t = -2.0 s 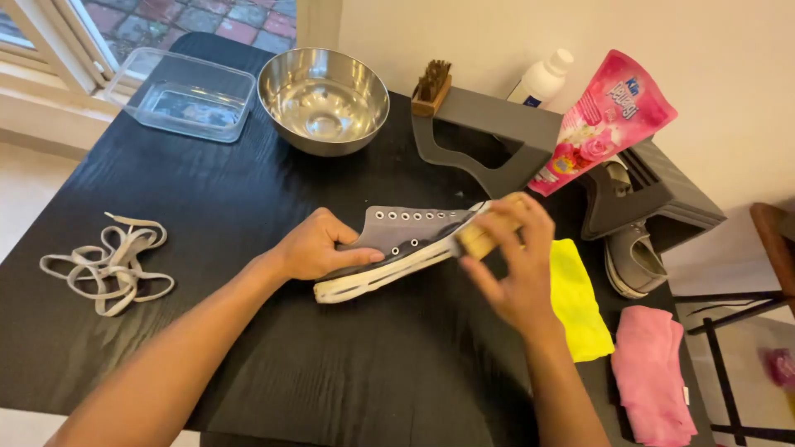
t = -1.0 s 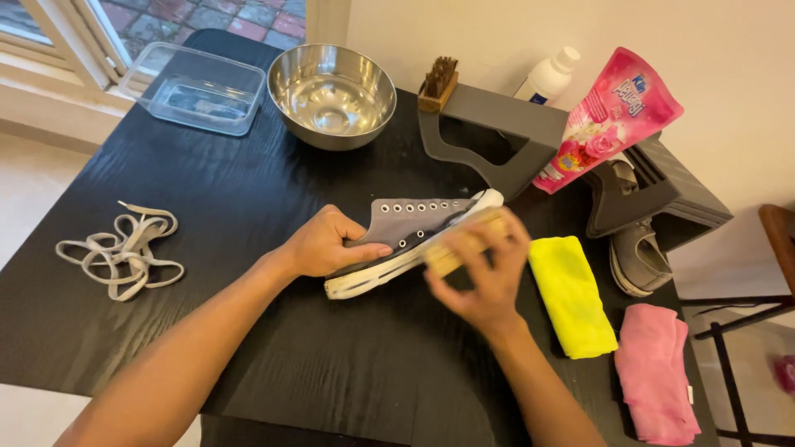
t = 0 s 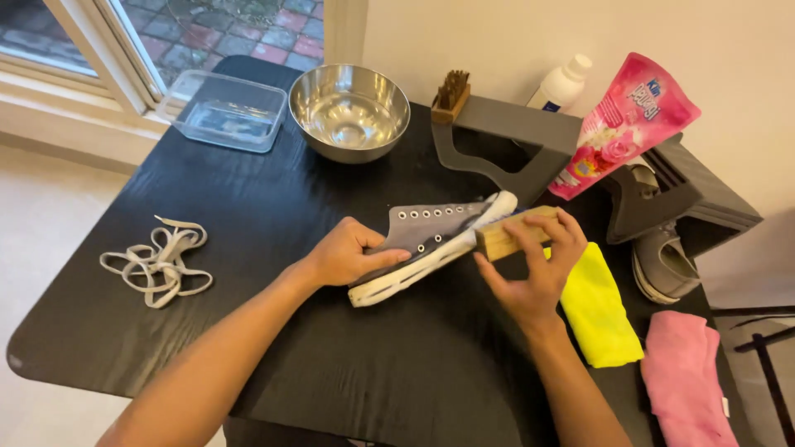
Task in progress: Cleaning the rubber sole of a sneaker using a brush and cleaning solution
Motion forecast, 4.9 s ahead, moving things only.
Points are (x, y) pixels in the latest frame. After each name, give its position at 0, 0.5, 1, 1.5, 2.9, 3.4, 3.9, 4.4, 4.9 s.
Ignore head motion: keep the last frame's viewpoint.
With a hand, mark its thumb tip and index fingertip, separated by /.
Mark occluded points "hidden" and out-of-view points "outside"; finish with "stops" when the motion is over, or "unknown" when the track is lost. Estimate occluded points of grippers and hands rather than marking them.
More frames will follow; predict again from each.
wooden scrub brush with blue bristles: (515, 232) (516, 225) (512, 226) (478, 242) (522, 219) (533, 213) (547, 208) stops
right hand: (480, 251)/(510, 226) (475, 248)/(507, 221) (474, 258)/(504, 225) (446, 276)/(467, 243) (489, 247)/(521, 227) (498, 239)/(522, 228) (510, 234)/(538, 212) (513, 236)/(539, 214) (515, 227)/(536, 219)

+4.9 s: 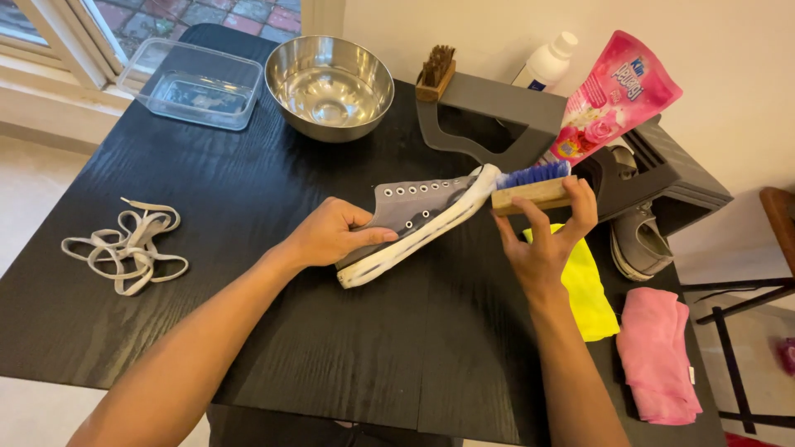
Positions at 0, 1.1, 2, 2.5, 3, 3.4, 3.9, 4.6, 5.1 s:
gray unlaced sneaker with white sole: (416, 223) (417, 225) (416, 226) (415, 238) (404, 242) (405, 241) (404, 237) (415, 236) (410, 229)
wooden scrub brush with blue bristles: (533, 190) (531, 193) (507, 197) (551, 195) (521, 203) (514, 208) (481, 221) (516, 205) (479, 218)
left hand: (390, 236)/(339, 237) (390, 235)/(349, 245) (392, 240)/(352, 248) (385, 251)/(342, 249) (373, 253)/(319, 238) (376, 247)/(325, 244) (376, 238)/(329, 244) (388, 248)/(343, 250) (384, 233)/(343, 247)
right hand: (499, 209)/(520, 201) (512, 215)/(539, 186) (500, 217)/(520, 182) (570, 204)/(572, 179) (536, 209)/(533, 186) (516, 223)/(525, 190) (458, 252)/(473, 214) (502, 223)/(524, 192) (448, 248)/(468, 216)

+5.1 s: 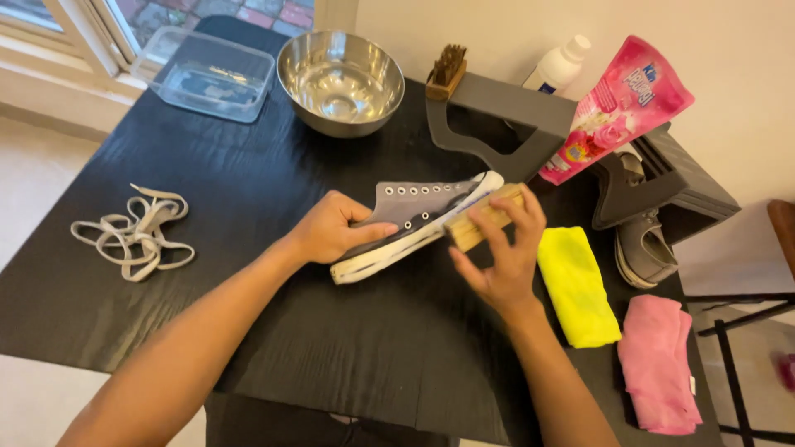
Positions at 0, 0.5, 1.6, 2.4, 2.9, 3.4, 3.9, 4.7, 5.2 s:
gray unlaced sneaker with white sole: (415, 226) (420, 221) (415, 228) (416, 226) (411, 222) (420, 215) stops
wooden scrub brush with blue bristles: (484, 217) (499, 209) (519, 203) (524, 202) (474, 220) (432, 242) (410, 260) (437, 242) (473, 216)
left hand: (389, 229)/(348, 242) (396, 230)/(356, 241) (388, 238)/(355, 251) (388, 232)/(356, 250) (387, 227)/(349, 245) (399, 220)/(376, 241) (405, 221)/(379, 240) (406, 221)/(385, 238) (402, 222)/(387, 238)
right hand: (453, 247)/(474, 215) (465, 234)/(489, 205) (492, 227)/(523, 196) (498, 223)/(525, 193) (443, 253)/(459, 224) (407, 280)/(421, 244) (387, 301)/(397, 267) (404, 276)/(416, 243) (446, 252)/(464, 231)

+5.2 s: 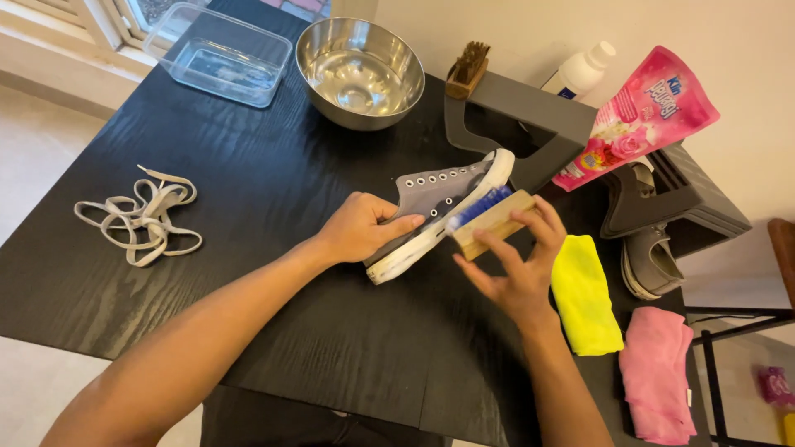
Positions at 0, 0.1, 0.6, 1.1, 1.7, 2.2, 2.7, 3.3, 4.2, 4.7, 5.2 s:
wooden scrub brush with blue bristles: (491, 220) (497, 216) (492, 212) (522, 206) (549, 200) (544, 194) (544, 190) (531, 203) (510, 219) (466, 233) (467, 237)
left hand: (417, 221)/(400, 236) (416, 221)/(384, 237) (413, 218)/(393, 234) (414, 222)/(387, 239) (416, 228)/(382, 241) (417, 230)/(369, 236) (417, 230)/(375, 239) (415, 228)/(385, 242) (415, 226)/(382, 240) (414, 222)/(389, 237) (419, 225)/(397, 239)
right hand: (459, 254)/(481, 234) (464, 249)/(488, 233) (469, 244)/(473, 235) (486, 232)/(520, 206) (506, 223)/(537, 212) (512, 215)/(528, 209) (512, 214)/(522, 203) (497, 231)/(518, 209) (478, 250)/(496, 221) (439, 270)/(452, 233) (434, 266)/(453, 225)

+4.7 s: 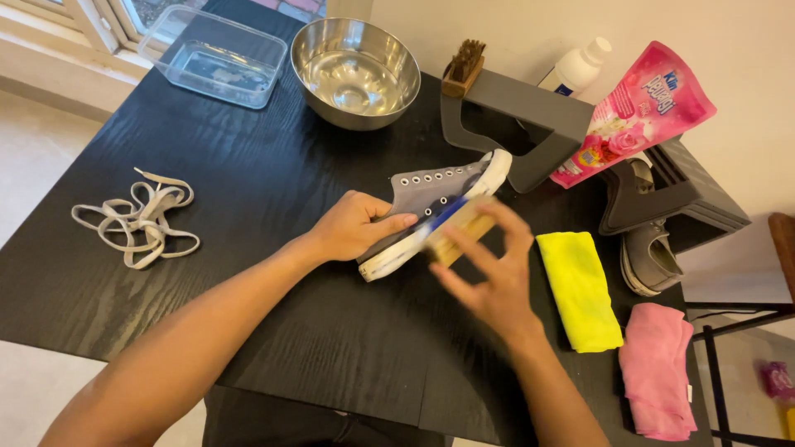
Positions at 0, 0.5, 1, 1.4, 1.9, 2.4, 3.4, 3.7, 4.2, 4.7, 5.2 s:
wooden scrub brush with blue bristles: (462, 230) (463, 234) (421, 258) (420, 265) (458, 237) (450, 236) (524, 207) (526, 201) (488, 208) (482, 207) (478, 208)
left hand: (410, 219)/(386, 235) (415, 222)/(394, 237) (418, 226)/(387, 238) (418, 227)/(389, 243) (414, 217)/(396, 236) (403, 200)/(403, 224) (414, 233)/(375, 244) (413, 232)/(369, 240) (407, 221)/(396, 237) (407, 210)/(404, 231) (406, 208)/(402, 230)
right hand: (436, 267)/(448, 231) (430, 263)/(448, 222) (391, 297)/(410, 258) (389, 298)/(410, 261) (428, 269)/(456, 236) (424, 273)/(453, 242) (493, 232)/(525, 203) (490, 230)/(521, 213) (466, 235)/(473, 229) (466, 229)/(462, 230) (469, 235)/(455, 232)

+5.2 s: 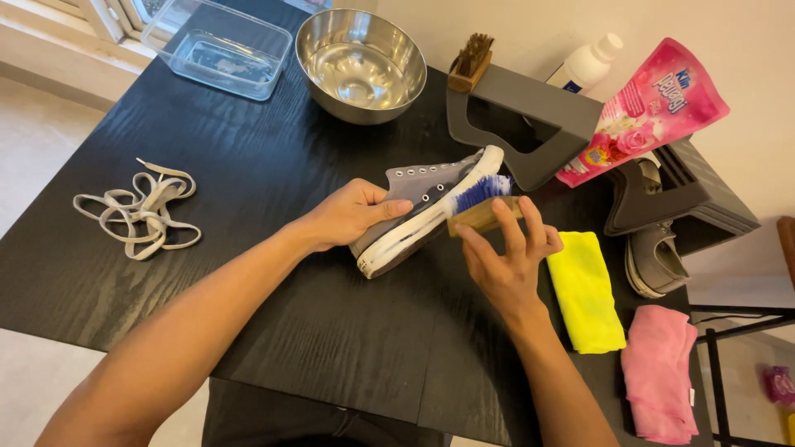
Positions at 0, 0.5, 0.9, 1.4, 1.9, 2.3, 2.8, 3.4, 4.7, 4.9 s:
gray unlaced sneaker with white sole: (427, 209) (428, 210) (430, 212) (432, 215) stops
wooden scrub brush with blue bristles: (482, 206) (479, 218) (513, 206) (500, 207) (452, 241) (439, 259) (470, 240) (394, 292) (390, 284) (437, 258)
left hand: (408, 205)/(404, 227) (408, 211)/(402, 231) (410, 215)/(400, 234) (411, 222)/(399, 239) (413, 223)/(394, 237) (421, 233)/(393, 241) (422, 231)/(393, 240) (415, 231)/(396, 241) stops
right hand: (472, 233)/(458, 230) (469, 254)/(462, 238) (485, 245)/(511, 205) (470, 240)/(499, 199) (427, 281)/(447, 236) (407, 298)/(430, 254) (436, 271)/(461, 234) (380, 326)/(390, 288) (367, 322)/(376, 287) (402, 293)/(424, 254)

